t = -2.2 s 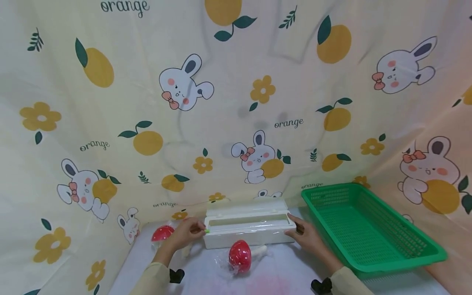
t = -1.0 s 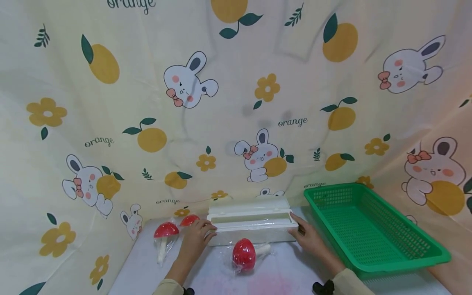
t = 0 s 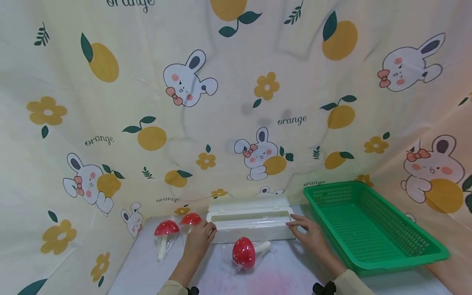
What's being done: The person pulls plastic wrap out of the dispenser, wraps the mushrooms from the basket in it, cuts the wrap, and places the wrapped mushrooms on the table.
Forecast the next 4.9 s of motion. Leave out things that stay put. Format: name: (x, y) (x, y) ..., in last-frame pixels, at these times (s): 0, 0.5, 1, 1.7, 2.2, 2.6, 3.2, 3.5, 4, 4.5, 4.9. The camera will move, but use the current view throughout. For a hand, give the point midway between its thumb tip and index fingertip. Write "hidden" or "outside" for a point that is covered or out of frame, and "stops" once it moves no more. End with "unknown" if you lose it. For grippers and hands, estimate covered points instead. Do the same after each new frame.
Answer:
left hand: (221, 230) (220, 230) (224, 233) (237, 246) (240, 246) (240, 242) (244, 244) (245, 246) (243, 245) (243, 242) (242, 248)
right hand: (292, 225) (292, 225) (293, 229) (286, 241) (280, 245) (275, 248) (268, 248) (266, 245) (263, 251) (267, 252) (269, 249)

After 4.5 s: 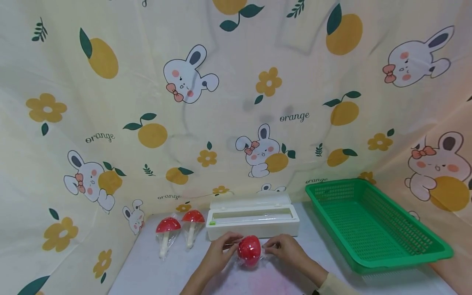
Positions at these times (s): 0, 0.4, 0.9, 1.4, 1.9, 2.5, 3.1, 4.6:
red-capped toy mushroom in plastic wrap: (250, 250) (251, 250) (251, 251) (248, 244) (249, 243) (248, 245) (247, 247) (246, 240)
right hand: (268, 250) (270, 247) (270, 246) (268, 242) (270, 242) (270, 244) (269, 244) (272, 238)

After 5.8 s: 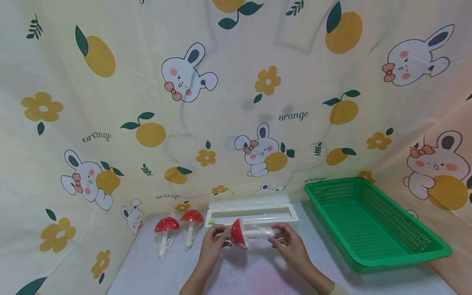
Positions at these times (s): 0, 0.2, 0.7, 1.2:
red-capped toy mushroom in plastic wrap: (245, 234) (245, 232) (246, 238) (246, 252)
left hand: (232, 227) (232, 225) (236, 235) (236, 247)
right hand: (274, 233) (274, 233) (273, 238) (274, 253)

